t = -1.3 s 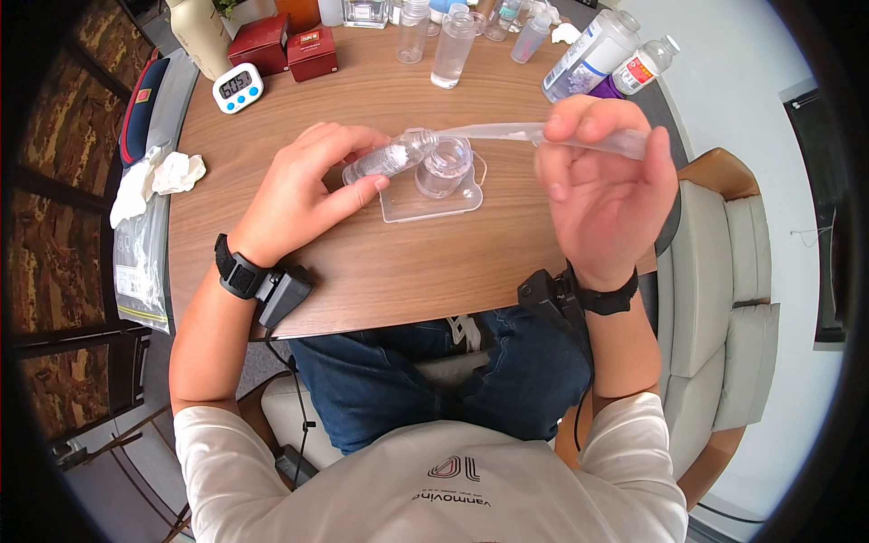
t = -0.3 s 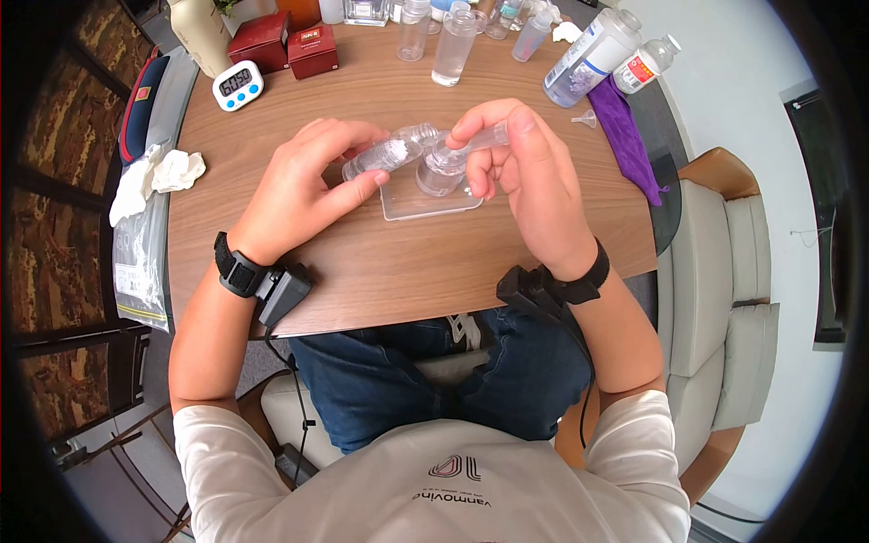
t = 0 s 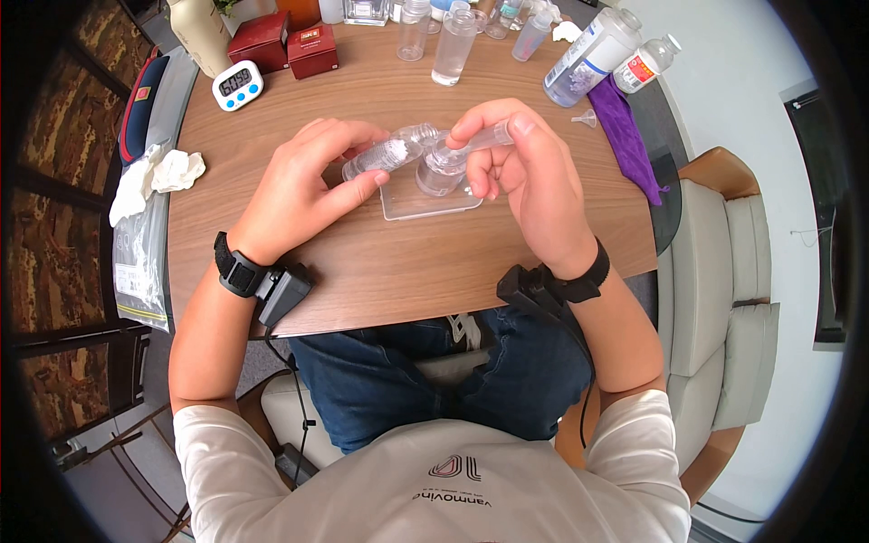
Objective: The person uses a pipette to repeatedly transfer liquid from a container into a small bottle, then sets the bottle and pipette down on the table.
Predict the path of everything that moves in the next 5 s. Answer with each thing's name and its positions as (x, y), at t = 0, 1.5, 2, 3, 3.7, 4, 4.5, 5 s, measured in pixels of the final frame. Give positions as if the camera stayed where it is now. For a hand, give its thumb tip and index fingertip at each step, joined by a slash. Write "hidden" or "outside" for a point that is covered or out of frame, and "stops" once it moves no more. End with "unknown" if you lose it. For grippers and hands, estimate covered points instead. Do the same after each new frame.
translucent plastic pipette: (475, 140) (557, 132) (478, 139) (513, 135) (541, 128) (551, 131) (476, 140) (478, 139)
right hand: (516, 113)/(462, 133) (672, 133)/(595, 129) (532, 100)/(467, 129) (595, 108)/(531, 125) (667, 124)/(589, 125) (674, 126)/(594, 125) (524, 101)/(463, 134) (525, 101)/(465, 134)

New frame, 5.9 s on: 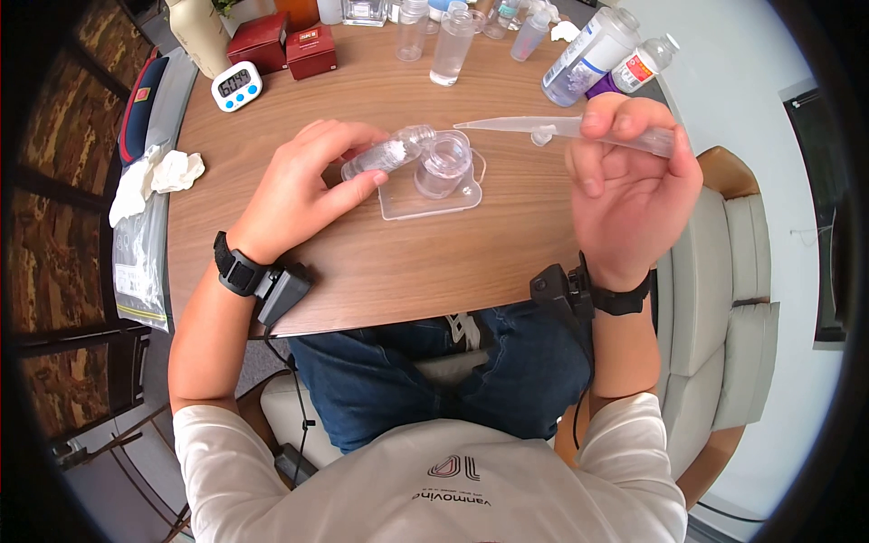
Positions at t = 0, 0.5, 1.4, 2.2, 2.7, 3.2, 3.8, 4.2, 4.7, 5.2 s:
translucent plastic pipette: (568, 128) (544, 126) (541, 131) (473, 141) (473, 143) (547, 140) (536, 132) (553, 136) (475, 141) (476, 141)
right hand: (681, 130)/(618, 124) (671, 126)/(590, 122) (659, 126)/(592, 129) (522, 106)/(455, 131) (514, 111)/(452, 133) (641, 126)/(564, 136) (671, 130)/(575, 123) (671, 137)/(599, 143) (524, 102)/(459, 127) (527, 101)/(458, 128)

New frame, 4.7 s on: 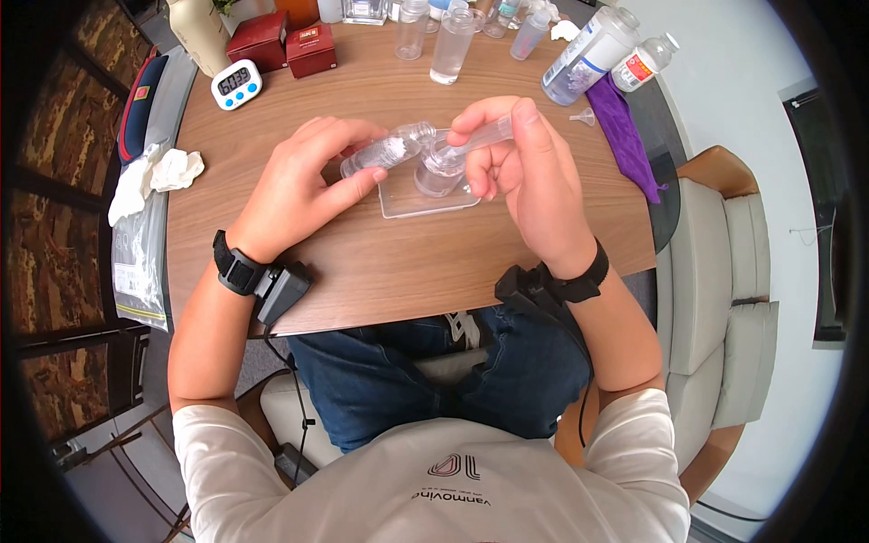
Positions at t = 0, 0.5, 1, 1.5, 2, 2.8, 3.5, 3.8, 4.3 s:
translucent plastic pipette: (477, 138) (478, 139) (501, 139) (543, 131) (540, 133) (479, 139) (505, 176) (493, 156) (560, 139)
right hand: (526, 100)/(460, 125) (529, 99)/(460, 126) (559, 107)/(500, 130) (665, 131)/(595, 137) (665, 129)/(587, 137) (530, 102)/(463, 130) (548, 154)/(494, 180) (535, 141)/(481, 156) (682, 150)/(616, 149)

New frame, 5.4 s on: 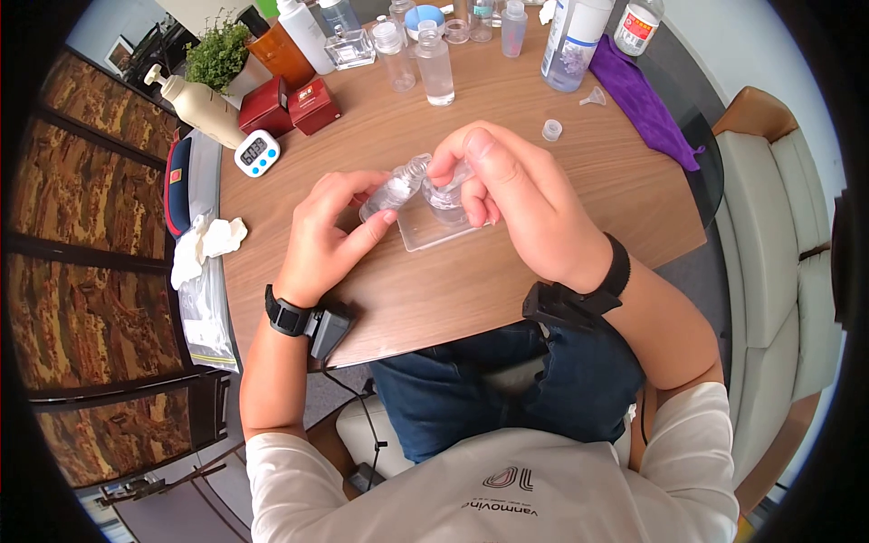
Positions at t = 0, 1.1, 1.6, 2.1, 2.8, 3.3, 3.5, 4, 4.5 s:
small clear bottle: (394, 191) (394, 196) (393, 196) (393, 197) (366, 188) (357, 184) stops
translucent plastic pipette: (459, 174) (480, 166) (517, 156) (508, 159) (552, 159) (613, 179) (630, 188) (641, 199) (612, 191)
right hand: (477, 136)/(446, 178) (510, 132)/(468, 170) (614, 125)/(523, 144) (603, 125)/(512, 150) (664, 137)/(577, 155) (679, 154)/(615, 169) (693, 163)/(630, 179) (707, 168)/(647, 188) (690, 152)/(628, 168)

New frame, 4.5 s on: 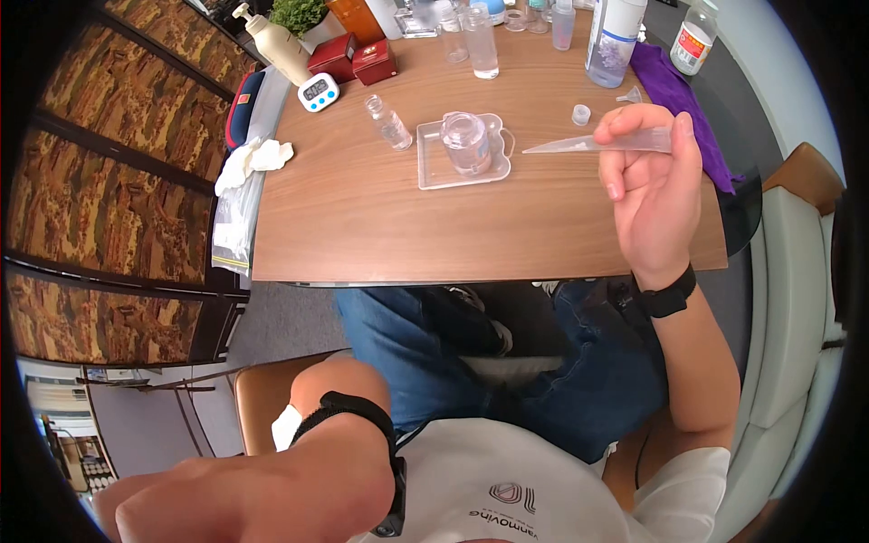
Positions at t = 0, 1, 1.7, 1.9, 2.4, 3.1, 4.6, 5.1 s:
small clear bottle: (390, 124) (390, 124) (390, 124) (390, 124) (386, 119) (392, 125) (405, 146) (402, 149)
translucent plastic pipette: (600, 143) (545, 85) (516, 47) (473, 54) (458, 87) (467, 92) (497, 58) (460, 100)
right hand: (686, 114)/(618, 122) (601, 4)/(569, 36) outside outside/(465, 9) (452, 44)/(444, 86) (473, 48)/(455, 93) outside/(511, 27) (472, 41)/(449, 94)

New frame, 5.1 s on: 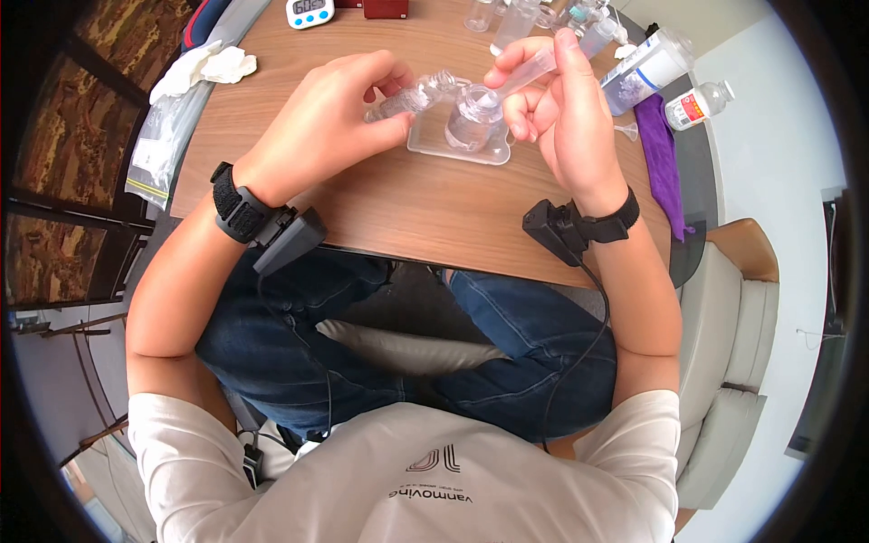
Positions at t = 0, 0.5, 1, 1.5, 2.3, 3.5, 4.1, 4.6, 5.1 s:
translucent plastic pipette: (517, 77) (522, 82) (568, 71) (565, 69) (517, 78) (578, 68) (516, 78) (515, 79) (607, 64)
left hand: (404, 118)/(399, 85) (406, 122)/(402, 91) (412, 123)/(411, 91) (411, 120)/(410, 88) (405, 118)/(403, 87) (414, 120)/(415, 87) (408, 118)/(407, 87) (408, 118)/(407, 87) (419, 119)/(418, 86)
right hand: (568, 32)/(502, 65) (582, 44)/(520, 61) (687, 67)/(622, 56) (675, 59)/(605, 49) (567, 40)/(504, 60) (693, 58)/(621, 56) (564, 39)/(504, 65) (563, 47)/(505, 64) (715, 79)/(657, 61)

